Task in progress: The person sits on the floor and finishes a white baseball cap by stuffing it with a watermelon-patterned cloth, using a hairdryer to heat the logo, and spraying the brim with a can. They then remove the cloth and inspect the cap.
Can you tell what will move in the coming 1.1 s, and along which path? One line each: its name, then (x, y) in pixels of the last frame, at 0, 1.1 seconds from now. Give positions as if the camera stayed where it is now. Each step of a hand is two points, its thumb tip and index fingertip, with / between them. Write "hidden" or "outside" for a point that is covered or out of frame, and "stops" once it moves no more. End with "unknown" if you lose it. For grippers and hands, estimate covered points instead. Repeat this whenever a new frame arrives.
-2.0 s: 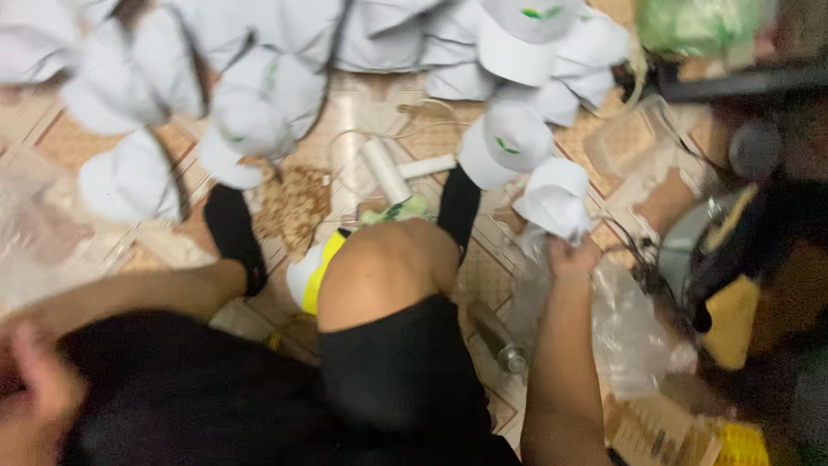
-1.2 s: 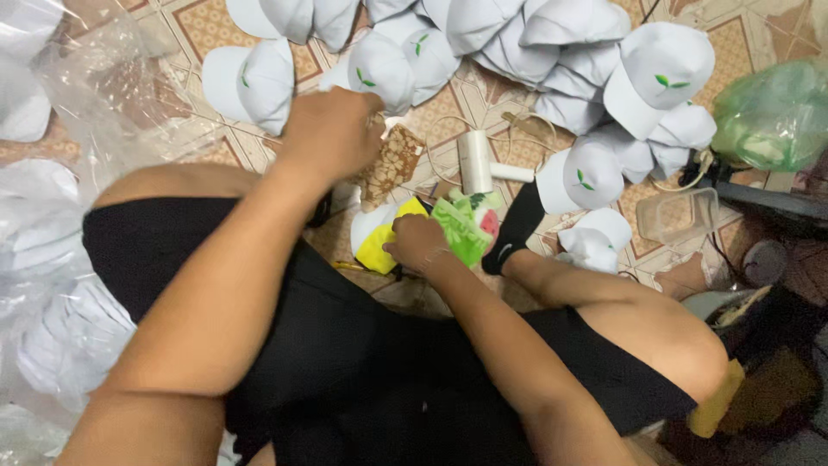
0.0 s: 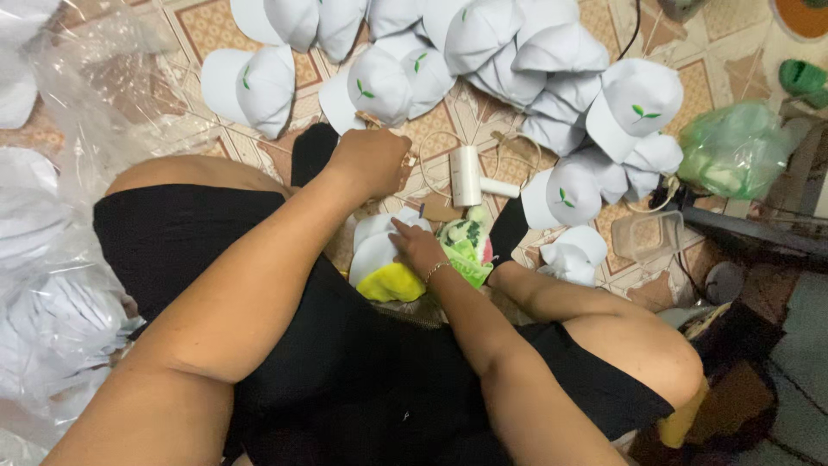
white baseball cap: (386, 251) (482, 286)
left hand: (397, 170)/(395, 157) (448, 322)/(506, 291)
right hand: (398, 261)/(391, 237) (522, 385)/(519, 387)

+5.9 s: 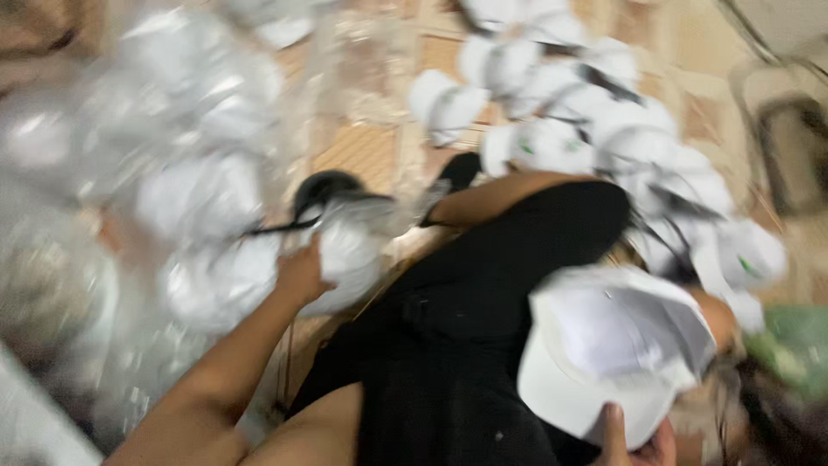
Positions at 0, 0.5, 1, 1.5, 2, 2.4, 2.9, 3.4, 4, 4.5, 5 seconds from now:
white baseball cap: (615, 352) (569, 283) (616, 206) (630, 225) (670, 262) (524, 361) (523, 365) (521, 360) (512, 341) stops
watermelon-patterned plush cloth: hidden (729, 424) (729, 424) (586, 324) outside outside (662, 444) (684, 447) (578, 381) (571, 378) (570, 377)
left hand: (335, 288)/(314, 230) (485, 320)/(493, 288) (575, 224)/(568, 206) (587, 231)/(578, 225) (620, 257)/(615, 232) (521, 343)/(532, 326) (503, 340)/(504, 327) (500, 329)/(494, 314) (490, 311)/(492, 298) (485, 310)/(495, 296) (484, 311)/(490, 298)
right hand: (618, 420)/(647, 406) (560, 394)/(589, 375) (685, 420)/(702, 417) (537, 332)/(579, 329) outside/(797, 458) (677, 446)/(709, 397) (550, 394)/(585, 370) (551, 389)/(552, 374) outside outside outside

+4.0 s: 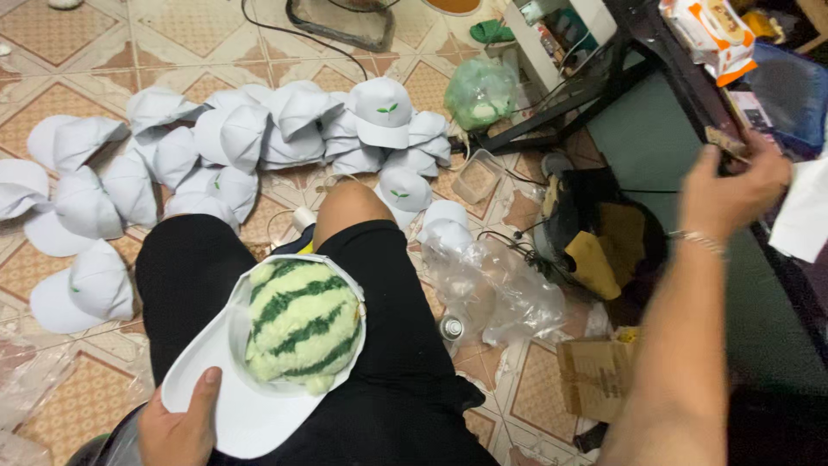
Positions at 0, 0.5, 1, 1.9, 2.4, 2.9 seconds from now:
watermelon-patterned plush cloth: (301, 324) (299, 328) (300, 327) (301, 333) (278, 325) (289, 300)
smartphone: (750, 119) (741, 134) (748, 137) (766, 155) hidden hidden
left hand: (212, 377)/(209, 364) (210, 381)/(209, 359) (212, 382)/(211, 362) (222, 390)/(212, 366) (236, 375)/(215, 352) (226, 372)/(218, 359)
right hand: (703, 155)/(735, 141) (729, 178)/(760, 174) (731, 176)/(758, 175) (749, 173)/(792, 162) (305, 392)/(280, 373) (316, 359)/(284, 366)

